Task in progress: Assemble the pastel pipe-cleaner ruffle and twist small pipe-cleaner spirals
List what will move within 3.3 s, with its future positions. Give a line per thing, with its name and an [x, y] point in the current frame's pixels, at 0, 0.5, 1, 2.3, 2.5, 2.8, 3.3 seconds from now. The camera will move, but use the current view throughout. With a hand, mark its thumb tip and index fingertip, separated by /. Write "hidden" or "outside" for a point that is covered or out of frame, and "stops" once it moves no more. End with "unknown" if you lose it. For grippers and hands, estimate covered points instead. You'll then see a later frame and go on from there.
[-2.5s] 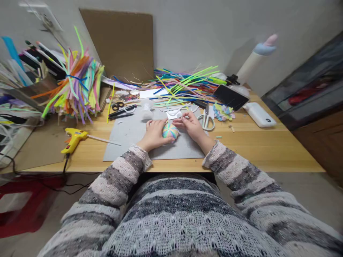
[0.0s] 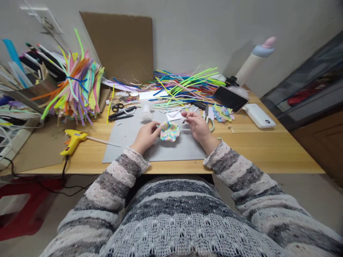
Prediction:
yellow hot glue gun: [74, 140] [74, 140] [74, 139] [150, 141] [150, 137] [147, 136] [127, 135]
small white light module with wire: [184, 120] [180, 119] [182, 121] [179, 134] [176, 133] [176, 132] [189, 120]
left hand: [161, 128]/[161, 126] [126, 117]/[125, 112] [81, 147]/[72, 146] [141, 141]/[153, 145] [142, 134]/[155, 142] [138, 134]/[153, 143] [120, 135]/[135, 139]
right hand: [188, 118]/[188, 117] [188, 118]/[188, 118] [188, 118]/[188, 116] [182, 131]/[182, 131] [179, 133]/[179, 133] [183, 130]/[182, 130] [198, 118]/[199, 118]

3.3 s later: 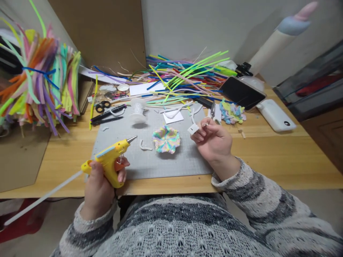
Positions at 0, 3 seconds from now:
yellow hot glue gun: [107, 158] outside
small white light module with wire: [193, 129] [186, 131]
left hand: [95, 160]/[121, 158] outside/[1, 191]
right hand: [206, 127]/[206, 128] [195, 129]/[197, 128]

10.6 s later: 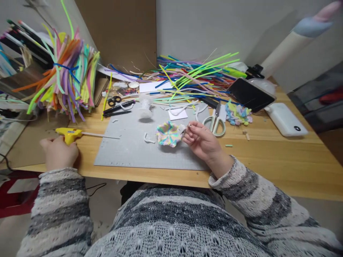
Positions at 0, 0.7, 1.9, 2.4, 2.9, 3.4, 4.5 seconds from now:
right hand: [190, 128]/[190, 127] [192, 126]/[190, 126] [175, 137]/[175, 138] stops

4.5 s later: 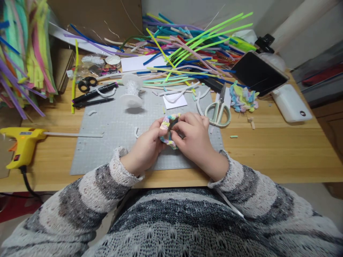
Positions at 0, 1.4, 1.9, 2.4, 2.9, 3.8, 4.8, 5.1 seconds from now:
left hand: [168, 132]/[173, 117] [168, 132]/[172, 118] [170, 132]/[174, 117] [168, 132]/[173, 117] [162, 126]/[166, 114] [164, 125]/[166, 115] [162, 125]/[165, 115] [165, 131]/[164, 115]
right hand: [173, 131]/[173, 134] [173, 131]/[175, 130] [174, 130]/[174, 131] [174, 128]/[175, 128] [177, 138]/[178, 128] [176, 127]/[175, 128] [176, 132]/[181, 131] [176, 133]/[179, 132]

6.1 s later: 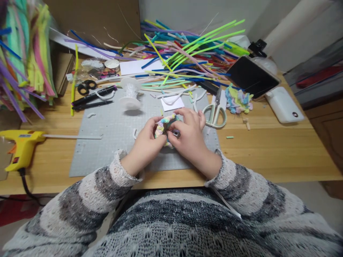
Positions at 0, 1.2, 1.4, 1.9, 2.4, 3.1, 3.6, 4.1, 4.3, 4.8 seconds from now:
pastel pipe-cleaner ruffle cup: [167, 128] [164, 130] [164, 130] [167, 131] [168, 131] [166, 135] stops
small white light module with wire: [176, 133] [172, 136] [172, 135] [172, 134] [171, 132] [170, 132] [168, 136] hidden hidden hidden
left hand: [165, 137]/[166, 120] [159, 136]/[164, 121] [160, 136]/[165, 123] [160, 133]/[166, 124] [163, 135]/[164, 132] [161, 134]/[160, 136] stops
right hand: [169, 131]/[170, 133] [166, 134]/[167, 136] [165, 134]/[166, 135] [170, 138]/[170, 127] [174, 130]/[172, 118] [173, 133]/[171, 128] [169, 137]/[171, 137] [170, 140]/[170, 143] [171, 142]/[170, 144] [175, 143]/[169, 142]

